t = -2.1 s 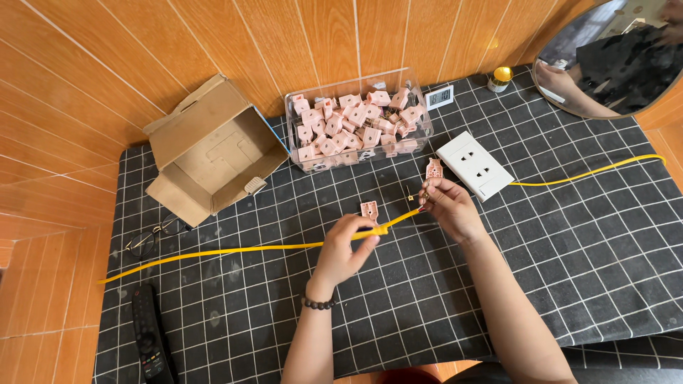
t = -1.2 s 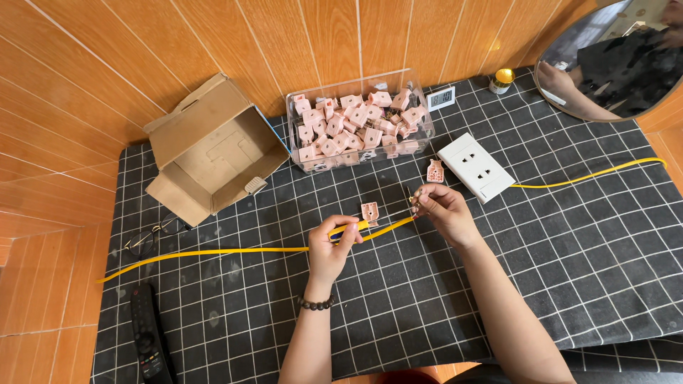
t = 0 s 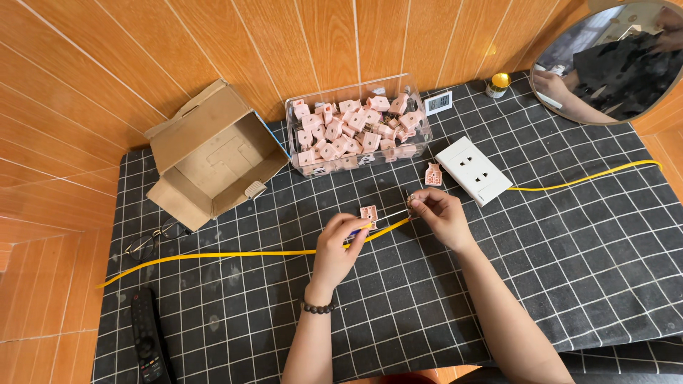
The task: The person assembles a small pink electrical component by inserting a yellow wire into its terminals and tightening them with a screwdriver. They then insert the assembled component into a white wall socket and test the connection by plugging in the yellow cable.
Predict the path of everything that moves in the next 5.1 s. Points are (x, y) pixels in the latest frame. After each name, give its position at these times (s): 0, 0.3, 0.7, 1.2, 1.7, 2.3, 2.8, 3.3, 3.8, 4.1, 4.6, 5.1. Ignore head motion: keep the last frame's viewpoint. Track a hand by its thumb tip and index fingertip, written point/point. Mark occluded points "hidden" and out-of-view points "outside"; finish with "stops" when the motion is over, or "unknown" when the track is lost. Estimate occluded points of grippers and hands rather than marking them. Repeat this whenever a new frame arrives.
yellow-handled screwdriver: (362, 228) (361, 227) (365, 224) (364, 226) (364, 227) (368, 225) (351, 216) (343, 222) stops
left hand: (365, 229)/(368, 221) (366, 227)/(367, 221) (367, 227)/(368, 227) (366, 227)/(368, 218) (360, 227)/(362, 218) (366, 226)/(370, 221) (349, 218)/(352, 213) (346, 223)/(347, 218) (389, 239)/(392, 226) (390, 241)/(397, 231) (389, 238)/(394, 228) (384, 234)/(386, 223)

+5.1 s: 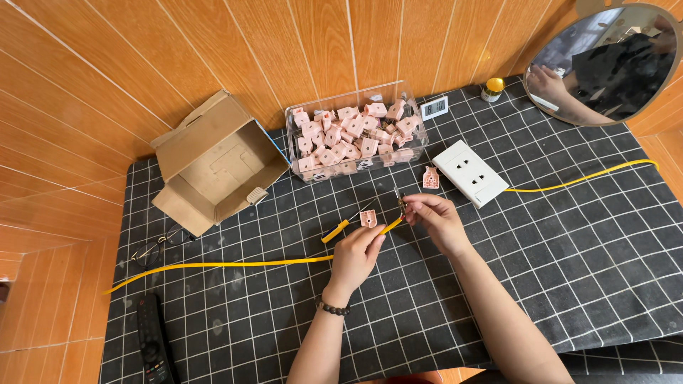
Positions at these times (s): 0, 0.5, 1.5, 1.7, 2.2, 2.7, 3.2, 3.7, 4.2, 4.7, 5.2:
metal plug pin: (401, 201) (397, 194) (386, 188) (387, 189) (392, 194) (394, 196) (395, 196) (394, 197) (396, 197) (397, 197) (385, 204)
metal plug pin: hidden hidden (406, 206) (406, 203) (410, 202) (401, 207) (403, 208) (406, 205) (406, 206) (402, 208) (392, 228)
right hand: (416, 202)/(405, 197) (414, 204)/(405, 207) (405, 208)/(414, 199) (408, 207)/(411, 202) (416, 196)/(413, 197) (393, 222)/(393, 212) (404, 213)/(405, 209) (416, 205)/(411, 196) (407, 208)/(409, 197) (407, 208)/(406, 194) (381, 241)/(381, 226)

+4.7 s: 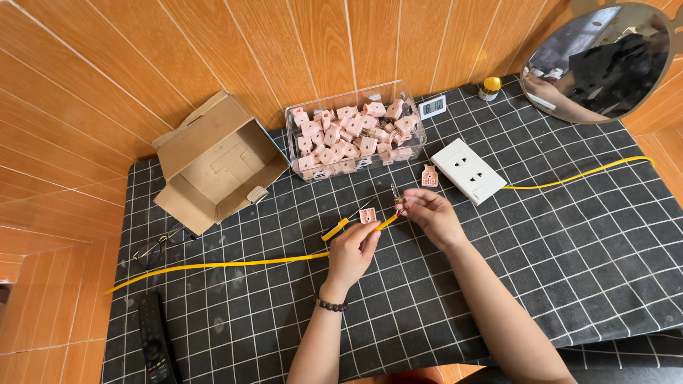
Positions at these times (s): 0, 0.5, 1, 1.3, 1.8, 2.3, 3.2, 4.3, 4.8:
metal plug pin: (396, 194) (384, 201) (364, 201) (371, 200) (395, 193) (402, 194) (399, 194) stops
metal plug pin: (401, 206) (391, 225) (381, 244) (384, 242) (408, 205) (408, 206) (406, 206) stops
left hand: (379, 233)/(380, 223) (382, 233)/(382, 226) (377, 232)/(381, 237) (379, 233)/(380, 234) (383, 234)/(383, 229) (383, 234)/(384, 230) (382, 233)/(383, 228) (347, 225)/(344, 215) (331, 215)/(335, 209)
right hand: (407, 206)/(405, 191) (381, 238)/(380, 223) (383, 241)/(374, 237) (387, 241)/(378, 236) (417, 199)/(415, 198) (414, 200)/(412, 198) (414, 203)/(412, 199) (410, 204)/(405, 199) (409, 204)/(403, 198)

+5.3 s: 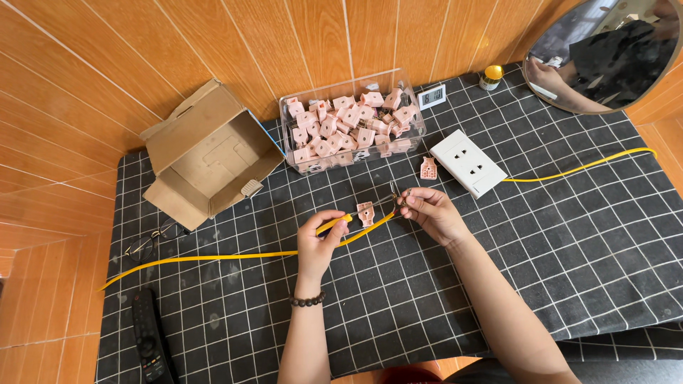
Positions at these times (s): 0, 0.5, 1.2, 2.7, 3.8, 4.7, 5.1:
yellow-handled screwdriver: (341, 220) (345, 226) (348, 226) (359, 221) (332, 212) (330, 221) (330, 221)
left hand: (346, 222)/(344, 213) (350, 224)/(350, 222) (350, 223)/(350, 225) (356, 221)/(363, 217) (333, 213)/(335, 208) (374, 233)/(373, 228) (373, 232)/(372, 226)

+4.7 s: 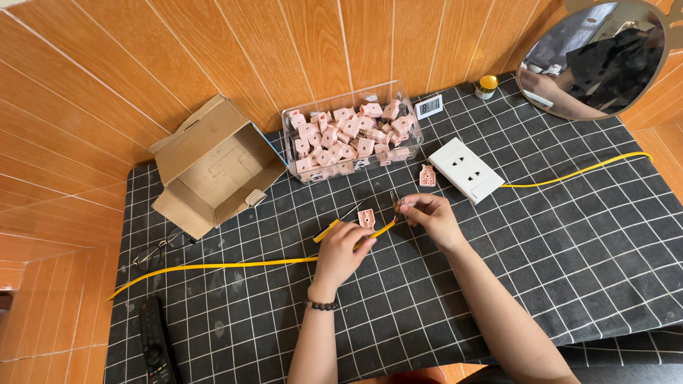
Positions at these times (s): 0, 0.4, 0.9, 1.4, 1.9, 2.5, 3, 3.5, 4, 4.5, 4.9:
pink plug shell half: (427, 176) (427, 176) (427, 174) (413, 191) (410, 207) (407, 204) (417, 199) (418, 193) (423, 203) (422, 209) (416, 216)
metal plug pin: (394, 199) (394, 197) (386, 188) stops
metal plug pin: (399, 207) (402, 203) (397, 196) (396, 196) (398, 195) stops
left hand: (374, 239)/(373, 234) (374, 238)/(373, 232) (370, 233)/(369, 227) (371, 233)/(370, 227) (371, 233)/(370, 227) (373, 233)/(372, 227) (375, 234)/(375, 225) stops
right hand: (398, 206)/(399, 202) (406, 201)/(404, 199) (409, 203)/(406, 194) (405, 205)/(402, 196) (400, 213)/(399, 202) (401, 209)/(403, 190) (413, 194)/(408, 188) (411, 195)/(408, 186) (422, 196)/(424, 182) (406, 220)/(414, 212) (411, 223)/(402, 207)

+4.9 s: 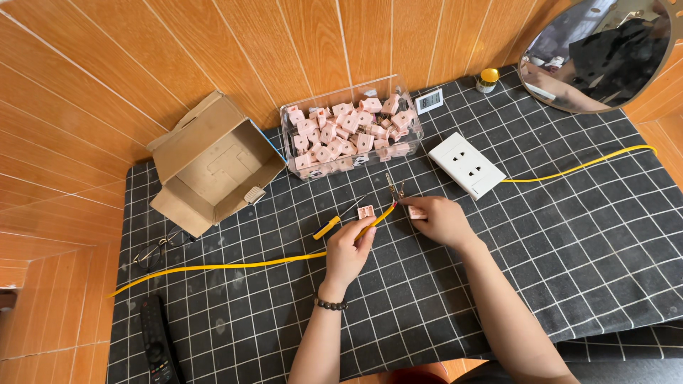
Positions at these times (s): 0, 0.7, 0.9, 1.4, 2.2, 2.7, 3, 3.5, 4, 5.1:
yellow cable: (277, 261) (278, 261) (279, 261) (279, 261) (283, 261) (283, 261) (284, 262) (285, 261) (287, 263) (275, 283)
pink plug shell half: (417, 212) (422, 191) (423, 188) (419, 192) (407, 192) (405, 193) (404, 194) (407, 195) (408, 192) (377, 229)
left hand: (375, 229)/(375, 217) (375, 228)/(375, 217) (375, 228)/(376, 217) (375, 230)/(377, 217) (375, 228)/(382, 218) (376, 228)/(382, 218) (378, 230)/(384, 218) (380, 231)/(386, 221) (380, 232)/(391, 220) (369, 223)/(373, 214)
right hand: (411, 219)/(403, 203) (424, 183)/(412, 194) (421, 182)/(417, 195) (413, 187)/(408, 190) (408, 205)/(399, 179) (405, 207)/(397, 180) (399, 203)/(395, 183) (400, 198)/(396, 186) (410, 189)/(399, 180) (371, 235)/(362, 229)

